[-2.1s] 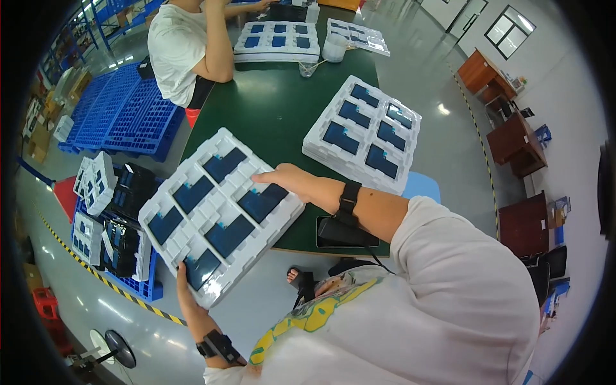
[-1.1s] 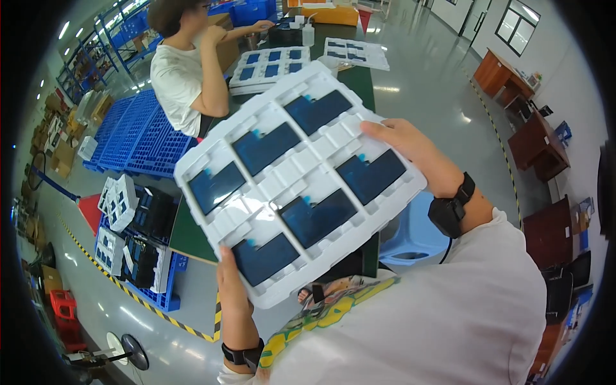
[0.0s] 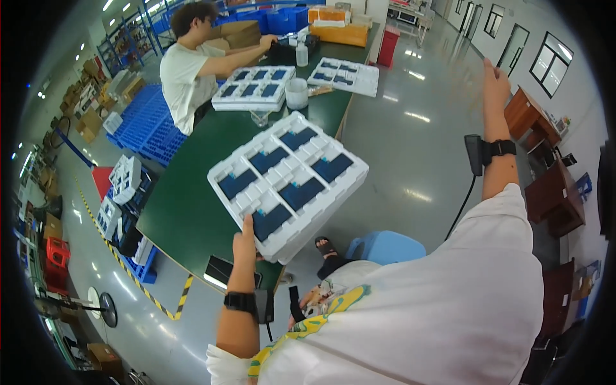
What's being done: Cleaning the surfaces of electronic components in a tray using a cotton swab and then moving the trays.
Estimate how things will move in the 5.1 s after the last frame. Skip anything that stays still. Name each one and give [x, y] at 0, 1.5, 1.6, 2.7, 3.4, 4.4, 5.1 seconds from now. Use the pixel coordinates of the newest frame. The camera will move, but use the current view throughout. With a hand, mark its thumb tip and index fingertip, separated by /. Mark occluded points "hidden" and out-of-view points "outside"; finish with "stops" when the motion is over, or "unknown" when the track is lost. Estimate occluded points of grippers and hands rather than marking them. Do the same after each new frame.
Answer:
white tray with six components: [287, 179] [266, 221] [267, 220] hidden hidden hidden hidden
stack of full white component trays: [310, 221] [332, 187] [331, 183] [324, 219] [324, 224] hidden hidden
white tray with four components: [344, 76] [368, 65] [368, 64] [280, 177] [282, 175] [308, 192] [308, 198]
left hand: [248, 215]/[257, 236] [226, 264]/[230, 273] [228, 261]/[232, 271] [260, 219]/[256, 220] [232, 212]/[247, 217] [250, 227]/[270, 217] [256, 230]/[266, 225]
right hand: [479, 62]/[486, 69] [398, 90]/[399, 82] [401, 90]/[402, 83] [350, 149]/[361, 151] unknown

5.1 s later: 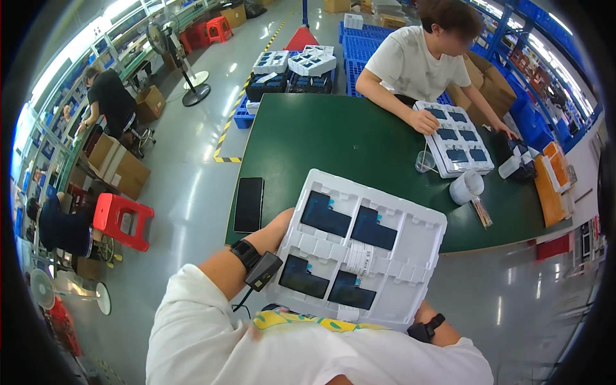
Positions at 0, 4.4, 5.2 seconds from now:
white tray with four components: [358, 250] [266, 25] [282, 57]

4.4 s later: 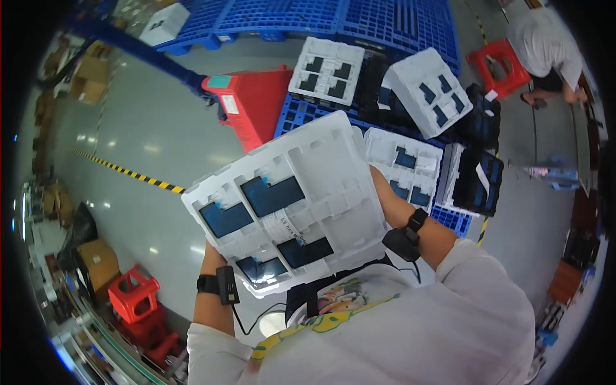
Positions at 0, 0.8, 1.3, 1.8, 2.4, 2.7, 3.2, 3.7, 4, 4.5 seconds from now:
white tray with four components: [287, 204] [298, 166] [299, 164] [303, 165] [309, 162] stops
labeled stack of white component trays: [404, 168] [404, 168] [404, 168] [404, 168] [404, 168] [396, 174] [395, 178] [389, 180] [399, 202] [416, 248]
right hand: [356, 162]/[342, 167] [345, 175]/[336, 179] [347, 186]/[340, 190] [343, 190]/[343, 196] [422, 230]/[423, 237] [429, 190]/[428, 196] [438, 181]/[425, 183] [427, 187]/[420, 188] [434, 206]/[424, 205] [444, 271]/[432, 268]

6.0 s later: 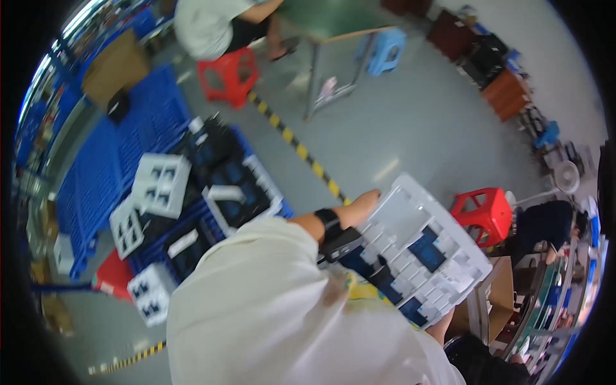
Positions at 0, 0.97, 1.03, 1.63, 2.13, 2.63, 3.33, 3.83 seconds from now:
labeled stack of white component trays: [409, 255] [433, 127] [429, 121] [428, 86] [406, 60] [357, 35] [323, 39] [316, 48]
left hand: [385, 200]/[386, 205] [400, 84]/[404, 90] [396, 79]/[401, 84] [396, 54]/[400, 59] [374, 35]/[378, 40] [329, 17]/[332, 20] [315, 30]/[318, 42] [357, 32]/[357, 41]

